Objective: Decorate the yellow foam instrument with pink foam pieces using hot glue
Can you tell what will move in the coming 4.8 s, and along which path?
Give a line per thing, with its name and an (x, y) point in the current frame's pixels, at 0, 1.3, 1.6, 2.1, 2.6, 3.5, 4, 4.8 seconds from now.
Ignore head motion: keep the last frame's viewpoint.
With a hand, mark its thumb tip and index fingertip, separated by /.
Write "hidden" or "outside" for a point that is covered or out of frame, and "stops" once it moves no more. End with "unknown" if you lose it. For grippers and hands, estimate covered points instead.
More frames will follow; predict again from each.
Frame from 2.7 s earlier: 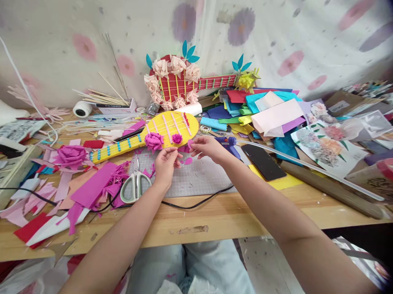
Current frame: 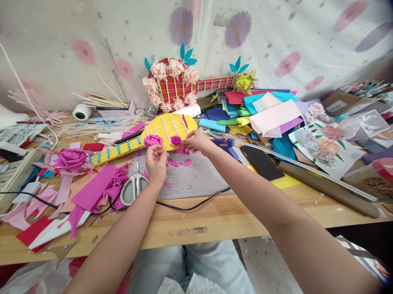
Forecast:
blue hot glue gun: (227, 145) (227, 145) (227, 145) (227, 145) (227, 145) (227, 145) (226, 144) (207, 154)
small pink foam petal: hidden hidden hidden hidden hidden (187, 162) (189, 162) (180, 159)
left hand: (168, 152)/(161, 148) (167, 151)/(162, 148) (167, 152)/(161, 148) (166, 152)/(160, 148) (171, 154)/(166, 150) (187, 165)/(186, 157) (189, 164)/(188, 160) (179, 159)/(179, 162)
right hand: (182, 144)/(187, 137) (186, 138)/(188, 136) (188, 140)/(189, 138) (189, 142)/(189, 138) (190, 147)/(190, 146) (222, 164)/(231, 169) (221, 152)/(228, 151) (200, 161)/(203, 161)

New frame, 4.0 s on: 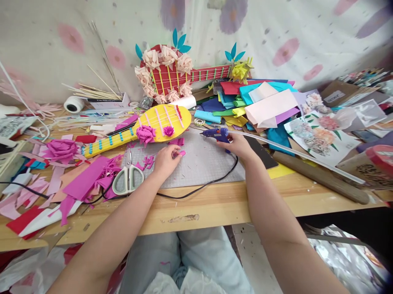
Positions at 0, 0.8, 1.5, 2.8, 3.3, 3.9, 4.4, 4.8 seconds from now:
blue hot glue gun: (219, 135) (199, 144) (198, 145) (201, 145) (219, 132) stops
small pink foam petal: (182, 153) (173, 150) (172, 151) (171, 149) (169, 145) (165, 140) (170, 141) (170, 141)
left hand: (183, 154)/(181, 151) (172, 150)/(172, 153) (172, 150)/(172, 154) (172, 148)/(171, 152) (168, 146)/(168, 147) (163, 139)/(155, 136) (170, 140)/(161, 137) (169, 141)/(162, 137)
right hand: (215, 143)/(222, 142) (192, 151)/(196, 151) (191, 152)/(192, 149) (194, 152)/(196, 148) (212, 137)/(217, 140) (210, 137)/(216, 143) (214, 150)/(226, 150) (170, 145)/(173, 145)

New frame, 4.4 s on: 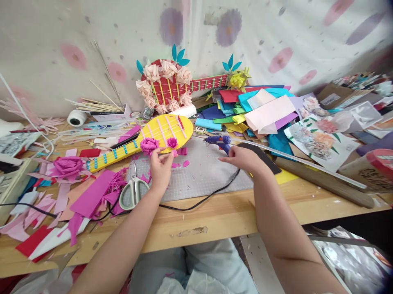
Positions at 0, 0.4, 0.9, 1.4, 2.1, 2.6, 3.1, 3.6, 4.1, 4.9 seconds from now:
small pink foam petal: (174, 153) (174, 152) (175, 152) (177, 152) (177, 154) (182, 149) (184, 145) (179, 144) (176, 144) (175, 144)
left hand: (174, 152)/(166, 149) (174, 153)/(166, 148) (175, 153)/(165, 146) (178, 152)/(169, 145) (178, 155)/(165, 152) (172, 151)/(161, 144) (175, 143)/(171, 128) (172, 144)/(168, 132) stops
right hand: (218, 159)/(229, 159) (175, 157)/(178, 157) (174, 153)/(177, 153) (177, 152)/(178, 153) (177, 158)/(179, 156) (180, 148)/(186, 150) (187, 144)/(188, 143) (181, 144)/(182, 144) (180, 145)/(180, 144) (177, 139)/(180, 138)

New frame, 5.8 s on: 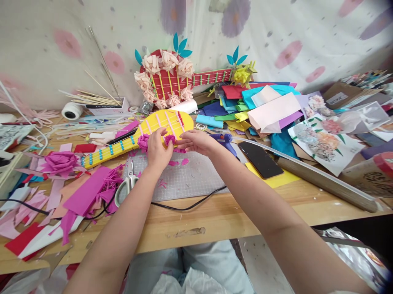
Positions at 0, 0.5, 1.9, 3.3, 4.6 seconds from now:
blue hot glue gun: (225, 140) (225, 140) (225, 140) (224, 137) (205, 153)
left hand: (170, 141)/(167, 130) (163, 140)/(162, 130) (171, 163)/(172, 161) (178, 160)/(168, 156) (178, 161)/(169, 157)
right hand: (180, 137)/(181, 137) (191, 150)/(192, 150) (191, 157)/(193, 159) (216, 143)/(220, 144) (198, 160)/(206, 163)

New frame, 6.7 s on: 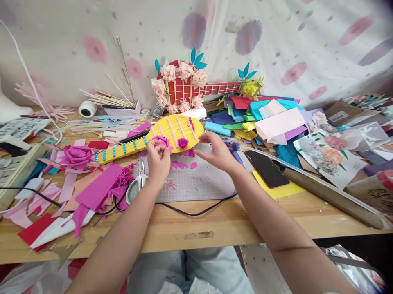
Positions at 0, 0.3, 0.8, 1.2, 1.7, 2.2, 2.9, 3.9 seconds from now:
small pink foam petal: (170, 148) (168, 143) hidden hidden hidden (183, 142) (183, 144) hidden
left hand: (169, 148)/(161, 144) (166, 145)/(159, 137) (174, 144)/(173, 133) (176, 145)/(176, 135) (178, 146)/(178, 137) (184, 141)/(177, 139) (185, 139)/(183, 141) (181, 145)/(178, 137)
right hand: (194, 152)/(197, 143) (177, 146)/(172, 135) (183, 145)/(180, 136) (184, 145)/(182, 137) (185, 145)/(182, 137) (185, 145)/(182, 137) (186, 143)/(182, 137) (204, 150)/(200, 147)

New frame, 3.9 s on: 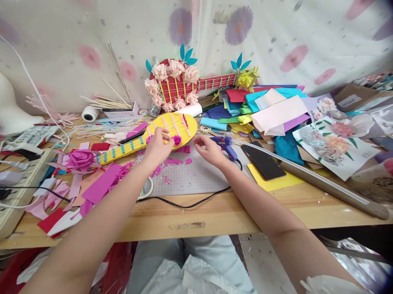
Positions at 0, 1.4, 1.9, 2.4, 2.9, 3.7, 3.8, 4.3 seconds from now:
blue hot glue gun: (224, 143) (213, 146) (202, 154) (201, 154) (207, 150) (230, 139) (226, 141) (225, 143)
small pink foam petal: (171, 162) (175, 158) (176, 158) (176, 159) (178, 159) (169, 152) (167, 151) (155, 138)
left hand: (173, 142)/(171, 135) (175, 158)/(171, 156) (175, 159)/(170, 156) (176, 160)/(171, 157) (177, 159)/(170, 153) (169, 153)/(159, 150) (167, 152)/(157, 149) (156, 141)/(148, 134)
right hand: (196, 146)/(193, 143) (205, 152)/(208, 155) (196, 161)/(197, 159) (195, 161)/(197, 160) (200, 158)/(203, 157) (222, 145)/(225, 146) (219, 146)/(224, 148) (221, 162)/(230, 160)

